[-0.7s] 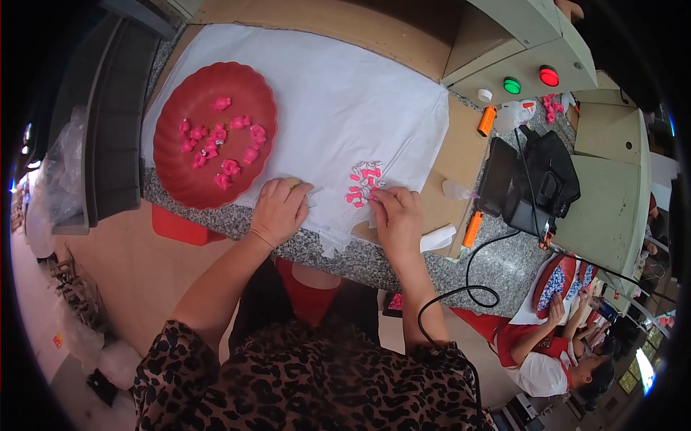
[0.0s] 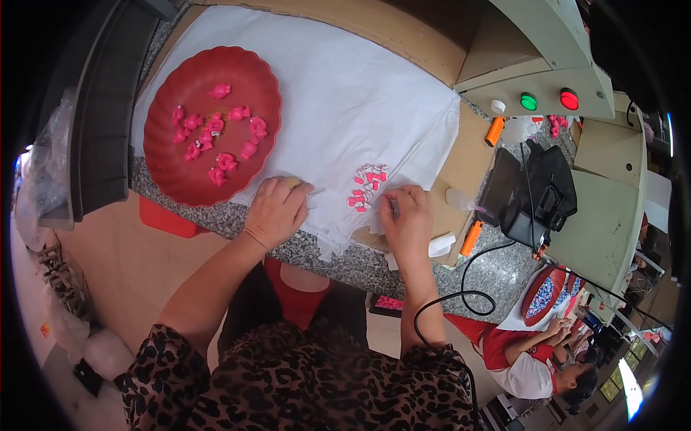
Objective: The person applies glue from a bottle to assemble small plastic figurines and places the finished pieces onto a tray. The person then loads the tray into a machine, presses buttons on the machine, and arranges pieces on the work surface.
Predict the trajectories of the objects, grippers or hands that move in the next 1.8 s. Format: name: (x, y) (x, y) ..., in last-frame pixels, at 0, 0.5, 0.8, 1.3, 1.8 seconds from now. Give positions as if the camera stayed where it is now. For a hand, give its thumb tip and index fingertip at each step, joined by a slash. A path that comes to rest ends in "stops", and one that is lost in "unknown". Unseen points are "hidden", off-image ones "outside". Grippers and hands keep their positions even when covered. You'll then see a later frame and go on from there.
right hand: (389, 203)/(393, 197) (390, 182)/(392, 171) (396, 181)/(400, 175) (381, 181)/(384, 167) (395, 173)/(395, 165)

